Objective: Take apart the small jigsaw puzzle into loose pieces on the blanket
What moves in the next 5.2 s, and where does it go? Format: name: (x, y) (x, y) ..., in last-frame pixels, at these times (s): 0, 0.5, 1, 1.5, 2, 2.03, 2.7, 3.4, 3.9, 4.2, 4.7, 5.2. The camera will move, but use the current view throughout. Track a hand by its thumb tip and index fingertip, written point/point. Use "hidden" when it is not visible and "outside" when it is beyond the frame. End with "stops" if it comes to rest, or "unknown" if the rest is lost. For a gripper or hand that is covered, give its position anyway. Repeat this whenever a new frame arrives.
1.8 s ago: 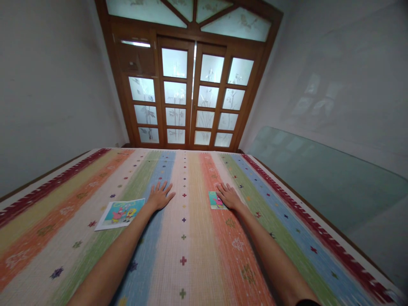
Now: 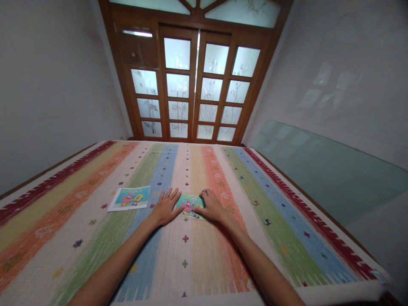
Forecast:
small cartoon jigsaw puzzle: (192, 207) (194, 209) (188, 209) (187, 207) (188, 207) (188, 207) (187, 206) (183, 201) (183, 203) (183, 202) (181, 200) (184, 203)
left hand: (184, 206)/(182, 193) (187, 214)/(188, 196) (188, 217)/(185, 195) (184, 211)/(183, 193) (185, 220)/(183, 192) (185, 220)/(184, 192) (186, 219)/(183, 201) (182, 201)/(183, 196) (176, 199)/(178, 198) (177, 195)/(179, 192) (176, 200)/(178, 191) (180, 203)/(182, 194)
right hand: (192, 209)/(197, 199) (197, 215)/(200, 201) (197, 207)/(195, 199) (195, 202)/(194, 194) (192, 222)/(189, 197) (192, 221)/(188, 196) (192, 217)/(190, 200) (189, 196)/(185, 194) (187, 211)/(188, 196) (186, 207)/(183, 196) (185, 201)/(181, 195) (186, 195)/(183, 190)

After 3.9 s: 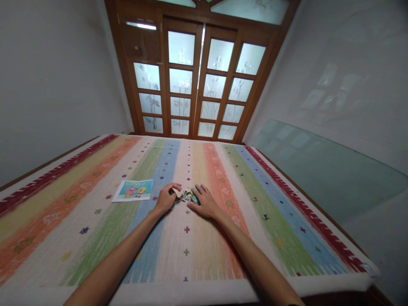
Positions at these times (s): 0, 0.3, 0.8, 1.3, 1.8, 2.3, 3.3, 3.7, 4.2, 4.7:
left hand: (178, 192)/(180, 191) (179, 188)/(181, 186) (178, 193)/(180, 185) (181, 196)/(184, 188) (183, 197)/(183, 196) (179, 188)/(180, 192) (183, 197)/(184, 194) (182, 196)/(183, 192) (176, 207)/(178, 194) (176, 196)/(178, 186)
right hand: (188, 204)/(189, 190) (187, 200)/(185, 190) (187, 195)/(183, 189) (188, 189)/(185, 185) (187, 188)/(184, 187) (188, 190)/(185, 184) (186, 193)/(184, 190) (185, 194)/(183, 191) (188, 210)/(187, 193) (187, 199)/(183, 190)

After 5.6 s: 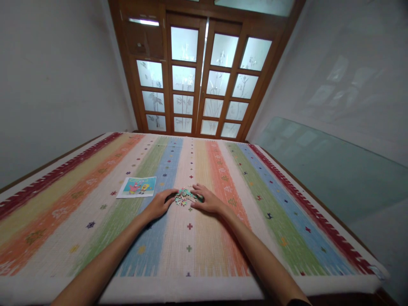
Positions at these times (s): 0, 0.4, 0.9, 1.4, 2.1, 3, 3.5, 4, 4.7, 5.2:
small cartoon jigsaw puzzle: (185, 197) (184, 197) (187, 197) (187, 197) (185, 195) (187, 197) (184, 196) (177, 196) (186, 197) (185, 197)
left hand: (175, 199)/(180, 193) (176, 193)/(184, 191) (186, 196)/(189, 193) (182, 192)/(185, 193) (178, 191)/(183, 190) (177, 198)/(181, 191) (177, 195)/(180, 191) (172, 190)/(177, 186) (192, 209)/(187, 185) (186, 193)/(188, 183)
right hand: (191, 205)/(189, 193) (191, 198)/(189, 198) (191, 197)/(187, 192) (189, 191)/(187, 192) (192, 191)/(188, 191) (197, 202)/(193, 198) (191, 198)/(184, 192) (178, 201)/(177, 190) (196, 180)/(189, 179) (203, 179)/(194, 181)

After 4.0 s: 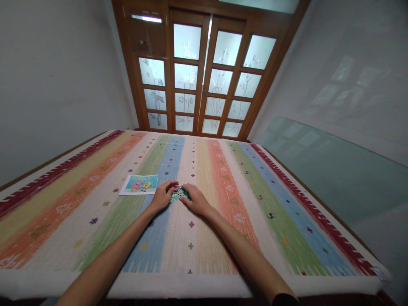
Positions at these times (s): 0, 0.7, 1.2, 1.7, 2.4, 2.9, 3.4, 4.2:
small cartoon jigsaw puzzle: (178, 194) (188, 195) (187, 195) (187, 194) (187, 193) (185, 192) (178, 186) (167, 178)
left hand: (174, 188)/(178, 184) (193, 207)/(189, 183) (187, 191)/(190, 181) (191, 192)/(193, 189) (191, 190)/(193, 187) (194, 193)/(195, 183) (182, 180)/(183, 176) (167, 183)/(165, 170)
right hand: (179, 199)/(179, 188) (198, 178)/(191, 177) (205, 177)/(196, 179) (203, 179)/(194, 180) (209, 179)/(199, 180) (209, 180)/(200, 182) (209, 181)/(199, 184) (208, 181)/(198, 185)

